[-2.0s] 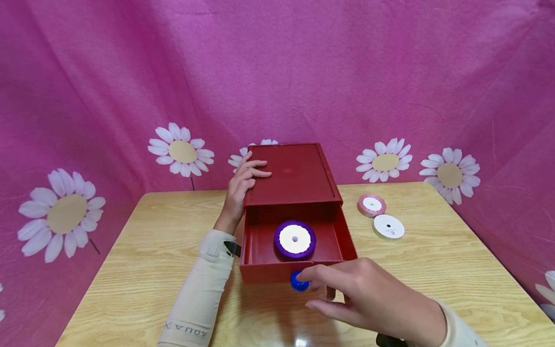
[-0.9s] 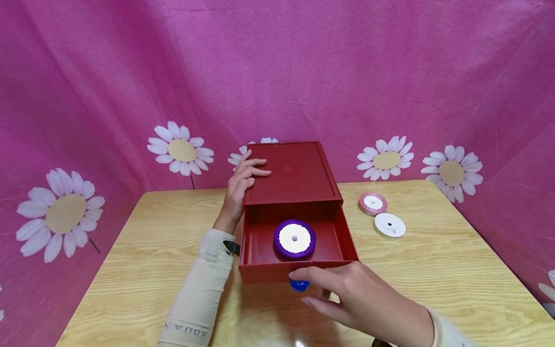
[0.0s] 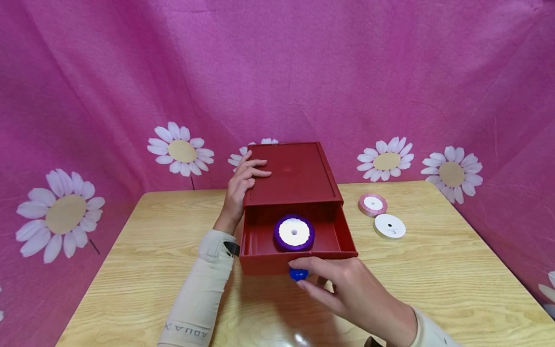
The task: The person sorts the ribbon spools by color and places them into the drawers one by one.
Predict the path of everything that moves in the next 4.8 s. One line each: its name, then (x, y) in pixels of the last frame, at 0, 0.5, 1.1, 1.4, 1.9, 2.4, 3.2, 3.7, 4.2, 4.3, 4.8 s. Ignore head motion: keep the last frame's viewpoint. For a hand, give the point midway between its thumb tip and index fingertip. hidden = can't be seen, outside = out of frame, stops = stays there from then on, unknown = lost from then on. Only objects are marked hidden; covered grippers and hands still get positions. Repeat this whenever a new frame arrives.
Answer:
red drawer with blue knob: (297, 257) (297, 252) (297, 239) (296, 233) (296, 226) (294, 218) (293, 212) stops
right hand: (297, 276) (299, 269) (299, 255) (298, 250) (297, 242) (295, 233) (294, 224) stops

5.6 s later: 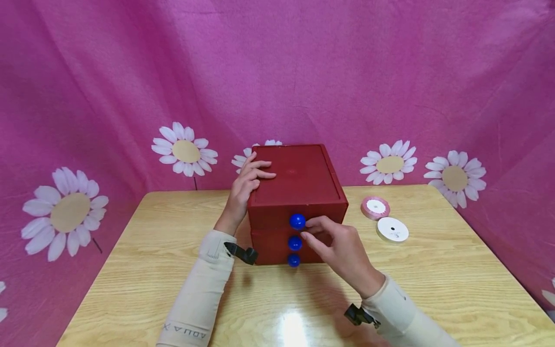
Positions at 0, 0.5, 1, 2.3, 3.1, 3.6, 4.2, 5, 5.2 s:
red drawer with blue knob: (295, 237) (295, 237) (296, 237) (299, 239) (298, 238) (298, 239) (299, 241) (299, 248) (299, 250)
right hand: (305, 231) (298, 243) (297, 244) (294, 244) (294, 243) (294, 246) (296, 249) (297, 260) (297, 263)

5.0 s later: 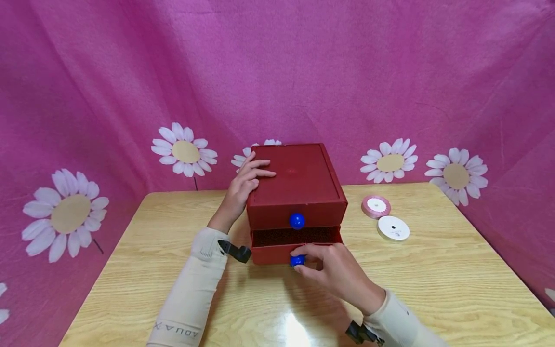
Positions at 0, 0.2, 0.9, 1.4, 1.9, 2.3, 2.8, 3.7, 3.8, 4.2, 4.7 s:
red drawer with blue knob: (297, 248) (296, 250) (298, 257) (298, 262) (299, 267) (300, 273) (300, 277) stops
right hand: (296, 260) (296, 263) (298, 271) (299, 277) (299, 282) (301, 290) (301, 295) (303, 297) (303, 297) (304, 298) (306, 300)

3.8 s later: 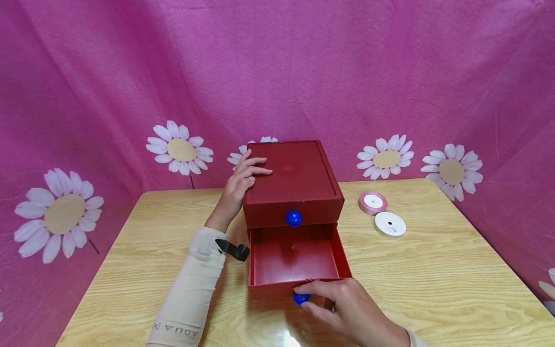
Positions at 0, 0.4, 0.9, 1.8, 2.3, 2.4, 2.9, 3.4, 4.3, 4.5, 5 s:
right hand: (300, 294) (301, 295) (304, 297) (322, 290) (343, 279) (346, 277) (363, 265) (371, 251) (375, 239) (376, 237) (380, 233)

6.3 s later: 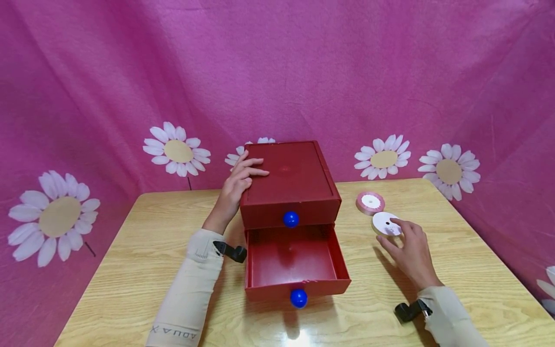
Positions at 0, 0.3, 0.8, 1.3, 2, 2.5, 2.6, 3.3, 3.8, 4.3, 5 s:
white ribbon spool: (388, 224) (388, 224) (388, 224) (387, 224) (386, 224) (387, 225) (387, 225) (383, 225) (379, 225) (377, 226) (373, 224)
right hand: (384, 227) (384, 225) (383, 223) (381, 222) (382, 221) (383, 222) (383, 222) (379, 227) (375, 228) stops

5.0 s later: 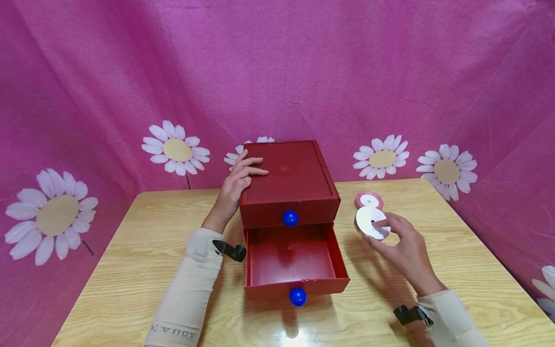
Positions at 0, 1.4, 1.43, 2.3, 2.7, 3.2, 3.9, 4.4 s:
white ribbon spool: (372, 224) (356, 229) (355, 229) (330, 238) (320, 241) (308, 247) (300, 252) (297, 257)
right hand: (370, 229) (356, 243) (355, 243) (334, 251) (324, 255) (314, 259) (308, 262) (304, 265)

